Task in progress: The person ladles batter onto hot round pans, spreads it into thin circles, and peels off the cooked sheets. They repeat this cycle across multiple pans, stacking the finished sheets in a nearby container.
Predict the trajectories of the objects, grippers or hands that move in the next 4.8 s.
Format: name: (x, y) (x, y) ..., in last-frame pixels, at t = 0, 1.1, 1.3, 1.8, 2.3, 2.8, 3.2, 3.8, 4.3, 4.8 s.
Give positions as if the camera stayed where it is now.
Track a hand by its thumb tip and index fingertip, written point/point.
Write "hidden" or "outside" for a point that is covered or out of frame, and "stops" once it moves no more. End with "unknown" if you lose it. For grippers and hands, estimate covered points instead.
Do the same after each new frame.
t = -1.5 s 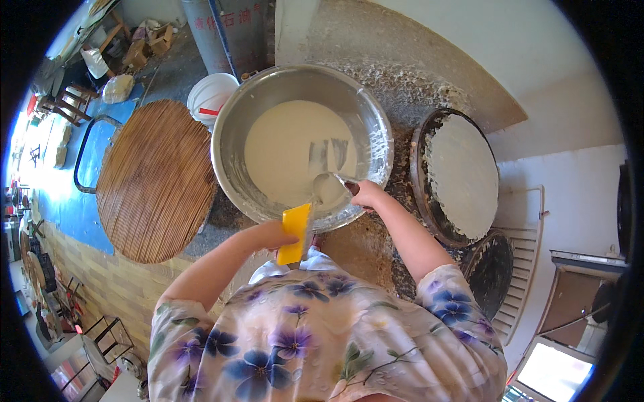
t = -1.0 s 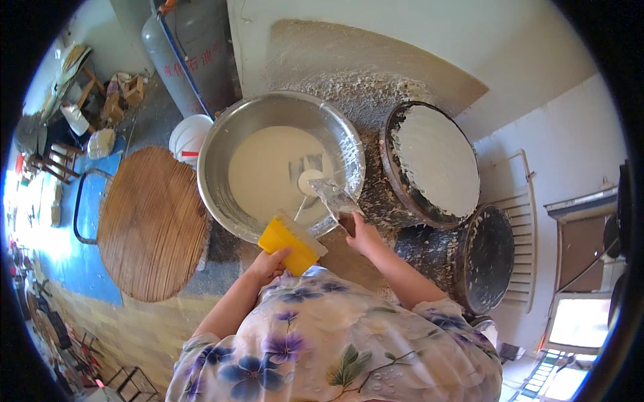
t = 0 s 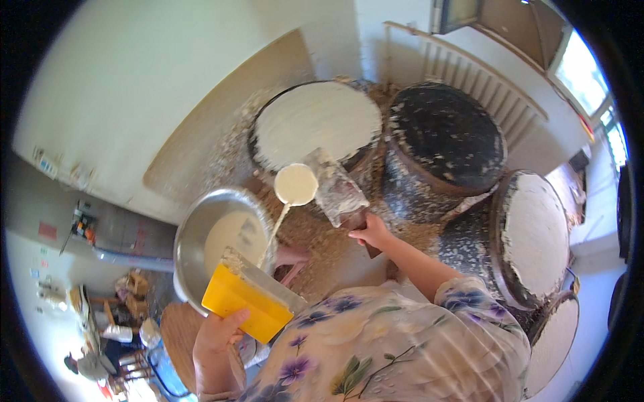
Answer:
yellow plastic scraper: (252, 298) (429, 173) (366, 182) (229, 274) (234, 297) (249, 299) (251, 302) (274, 268) (347, 183) (332, 197)
long-handled metal ladle: (293, 194) (467, 104) (404, 86) (231, 245) (239, 280) stops
batter-coated metal spreader: (337, 191) (470, 178) (477, 188) (472, 176) (435, 165) (447, 157) (483, 168) (449, 149) (420, 145) (497, 157)
left hand: (246, 311)/(243, 292) (422, 175)/(424, 178) (357, 185)/(366, 185) (226, 277)/(226, 278) (233, 300)/(235, 301) (250, 302)/(252, 302) (255, 298)/(258, 299) (266, 269)/(271, 269) (338, 184)/(348, 190) (326, 196)/(338, 204)
right hand: (353, 234)/(359, 228) (481, 216)/(481, 202) (478, 225)/(480, 209) (480, 216)/(477, 201) (455, 203)/(448, 190) (441, 192)/(445, 180) (485, 203)/(484, 190) (468, 180)/(463, 173) (439, 177)/(436, 162) (483, 180)/(485, 172)

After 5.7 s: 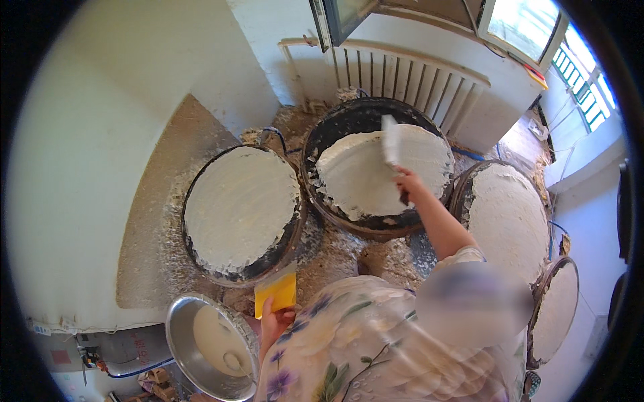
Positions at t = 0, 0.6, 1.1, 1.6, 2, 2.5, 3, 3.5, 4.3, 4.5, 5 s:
yellow plastic scraper: (276, 291) (272, 280) (273, 275) (277, 275) (275, 275) (282, 264) (267, 263) (263, 307) (271, 389) (270, 389) (302, 347)
batter-coated metal spreader: (390, 144) (429, 142) (332, 158) (415, 130) (339, 139) (428, 129) (454, 142) (296, 132) (244, 357) (253, 360) (253, 360)
left hand: (270, 296)/(281, 294) (268, 284)/(278, 282) (268, 278)/(279, 276) (274, 277)/(283, 276) (270, 277)/(282, 275) (275, 267)/(287, 267) (262, 265)/(272, 266) (261, 311)/(269, 306) (268, 393)/(275, 384) (269, 393)/(276, 389) (310, 353)/(315, 344)
right hand: (396, 181)/(396, 170) (434, 167)/(433, 162) (364, 174)/(357, 170) (418, 157)/(415, 147) (365, 154)/(363, 151) (436, 152)/(434, 151) (459, 167)/(458, 164) (328, 143)/(323, 141) (245, 342)/(252, 348) (269, 344)/(275, 345) (325, 365)/(320, 343)

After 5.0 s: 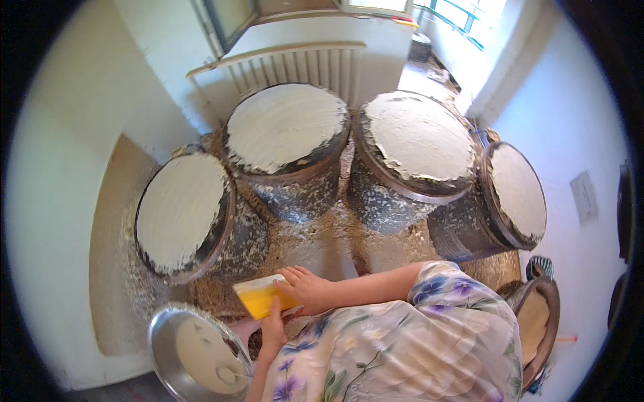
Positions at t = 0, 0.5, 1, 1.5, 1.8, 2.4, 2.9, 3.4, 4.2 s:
yellow plastic scraper: (265, 296) (404, 200) (381, 181) (469, 186) (464, 192) (463, 126) (400, 90) (359, 167) (484, 166)
left hand: (275, 301)/(280, 295) (320, 272)/(323, 272) (328, 274)/(333, 277) (304, 266)/(309, 268) (311, 251)/(314, 254) (332, 222)/(334, 228) (327, 266)/(332, 272) (323, 264)/(328, 267) (323, 241)/(326, 246)
right hand: (296, 308)/(279, 281) (411, 209)/(408, 199) (386, 189)/(390, 187) (470, 200)/(472, 201) (466, 193)/(466, 195) (463, 133)/(468, 138) (411, 92)/(411, 92) (364, 155)/(361, 154) (481, 168)/(488, 168)

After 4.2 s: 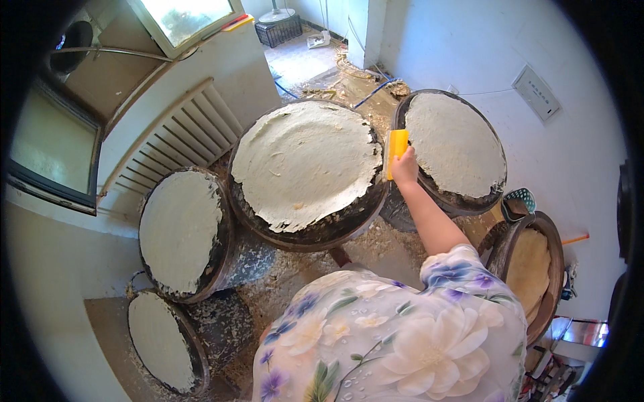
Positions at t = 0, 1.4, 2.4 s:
yellow plastic scraper: (396, 153) (366, 201) (314, 248)
thin round cooked sheet: (307, 163) (254, 106) (167, 285)
left hand: (270, 322)/(276, 320) (210, 134)/(203, 137) (131, 323)/(125, 324)
right hand: (393, 158)/(403, 151) (377, 207)/(370, 199) (330, 240)/(324, 238)

